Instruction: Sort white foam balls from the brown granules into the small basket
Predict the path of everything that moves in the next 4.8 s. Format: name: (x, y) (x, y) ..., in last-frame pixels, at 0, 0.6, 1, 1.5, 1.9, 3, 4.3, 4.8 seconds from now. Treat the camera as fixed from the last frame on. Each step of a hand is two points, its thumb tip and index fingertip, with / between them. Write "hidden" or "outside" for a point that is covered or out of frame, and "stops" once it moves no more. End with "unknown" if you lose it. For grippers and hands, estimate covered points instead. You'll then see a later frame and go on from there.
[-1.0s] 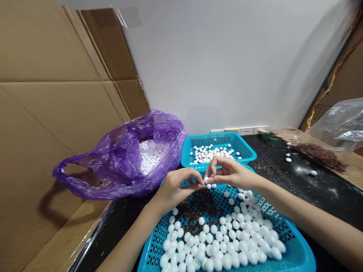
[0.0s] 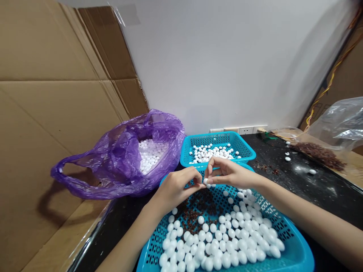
white foam ball: (225, 193) (225, 193) (225, 193) (225, 193) (213, 190) (206, 179) stops
left hand: (201, 186)/(198, 187) (199, 184)/(198, 185) (199, 196)/(202, 199) (194, 203)/(200, 206) (198, 197)/(204, 196) (196, 184)/(197, 185) (197, 184)/(195, 190) (197, 184)/(196, 189)
right hand: (208, 183)/(212, 175) (216, 153)/(221, 149) (214, 188)/(212, 188) (226, 197)/(223, 196) (217, 192)/(212, 189) (208, 183)/(209, 176) (205, 184)/(209, 184) (206, 183)/(206, 184)

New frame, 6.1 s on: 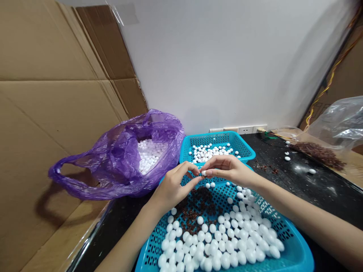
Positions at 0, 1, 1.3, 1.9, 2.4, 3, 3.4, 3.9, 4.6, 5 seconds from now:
white foam ball: (204, 173) (203, 177) (202, 178) (203, 182) (202, 185) (201, 187) (200, 181) stops
small brown granule: (202, 177) (205, 181) (205, 181) (206, 186) (207, 187) (206, 188) (204, 182) (205, 180) stops
left hand: (199, 179)/(198, 177) (202, 184)/(204, 177) (202, 184)/(203, 178) (202, 187)/(203, 183) (202, 190)/(201, 186) (199, 190)/(200, 188) (200, 185)/(200, 183) (201, 185)/(200, 183) stops
right hand: (207, 175)/(204, 171) (207, 181)/(205, 168) (208, 181)/(209, 168) (210, 183)/(211, 171) (210, 186)/(213, 175) (208, 187)/(215, 178) (209, 187)/(213, 177) (209, 183)/(213, 174) (210, 183)/(212, 171) (212, 185)/(214, 179)

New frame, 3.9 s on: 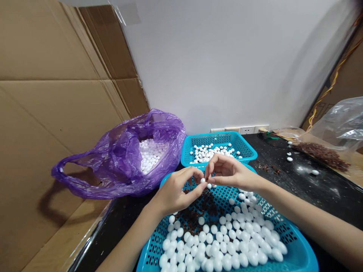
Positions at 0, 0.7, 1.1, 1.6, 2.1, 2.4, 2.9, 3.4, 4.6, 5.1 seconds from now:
white foam ball: (203, 181) (202, 179) (204, 180) (204, 180) (203, 179) (201, 180) (201, 180) (187, 178) (183, 175) (184, 172)
left hand: (203, 185)/(202, 183) (202, 184)/(204, 182) (204, 185)/(204, 182) (203, 185)/(204, 183) (202, 185)/(202, 182) (201, 184)/(201, 182) (200, 183)/(200, 181) (197, 177)/(191, 186) (200, 183)/(187, 182) (202, 181)/(189, 178)
right hand: (211, 183)/(215, 174) (212, 184)/(214, 171) (214, 185)/(216, 179) (212, 184)/(219, 172) (211, 182)/(219, 171) (210, 182)/(221, 172) (212, 178)/(221, 170) (212, 179)/(221, 175) (210, 183)/(220, 177) (210, 182)/(214, 174)

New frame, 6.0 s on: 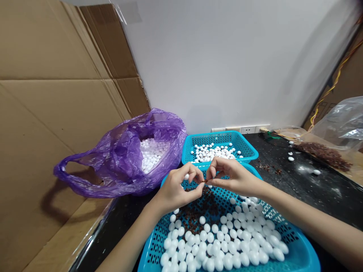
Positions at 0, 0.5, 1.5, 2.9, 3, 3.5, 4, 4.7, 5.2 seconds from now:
white foam ball: (187, 177) (187, 178) (188, 179) (188, 174) (192, 174) (199, 175) (202, 175) (203, 175) (203, 179)
small brown granule: (205, 182) (206, 183) (210, 178) (208, 177) (209, 175) (209, 178) (210, 177) (209, 178) (208, 180)
left hand: (201, 185)/(189, 184) (199, 186)/(192, 190) (199, 183)/(191, 187) (192, 173)/(194, 181) (196, 175)/(198, 176) (202, 181)/(200, 176) (203, 181)/(203, 176) (204, 182)/(203, 176) (206, 184)/(203, 180)
right hand: (207, 184)/(215, 179) (208, 186)/(212, 179) (213, 181)/(210, 177) (210, 176)/(212, 176) (210, 175)/(212, 175) (212, 178)/(214, 176) (212, 178)/(213, 176) stops

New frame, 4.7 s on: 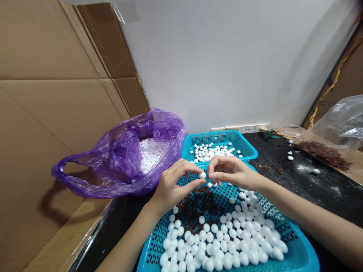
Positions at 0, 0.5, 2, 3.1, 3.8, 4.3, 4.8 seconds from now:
white foam ball: (202, 175) (202, 179) (204, 184) (199, 171) (200, 175) hidden hidden
left hand: (203, 182)/(202, 175) (205, 184)/(202, 180) (205, 188)/(204, 184) (201, 177)/(200, 168) (202, 180)/(201, 175) (194, 169)/(191, 147) (195, 187)/(201, 190)
right hand: (212, 179)/(213, 177) (211, 181)/(213, 179) (207, 184)/(209, 183) (210, 176)/(200, 172) (208, 188)/(212, 190) (218, 218)/(228, 213) (218, 191)/(214, 189)

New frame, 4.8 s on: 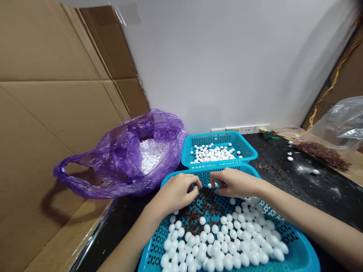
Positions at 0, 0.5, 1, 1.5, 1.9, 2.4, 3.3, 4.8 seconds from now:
white foam ball: hidden hidden hidden hidden (214, 198) (212, 165) (209, 167) (209, 169)
small brown granule: hidden hidden hidden hidden hidden (212, 188) (205, 172) (208, 174)
left hand: (195, 187)/(202, 191) (193, 199)/(200, 200) (199, 201)/(203, 205) (202, 205)/(203, 207) (204, 201)/(207, 202) (209, 190)/(212, 186) (204, 175)/(200, 171) (205, 178)/(206, 175)
right hand: (218, 192)/(214, 189) (223, 185)/(216, 183) (221, 221)/(224, 215) (245, 252)/(238, 242) (214, 209)/(212, 203) (210, 169)/(210, 168) (210, 170)/(202, 168) (211, 171)/(207, 172)

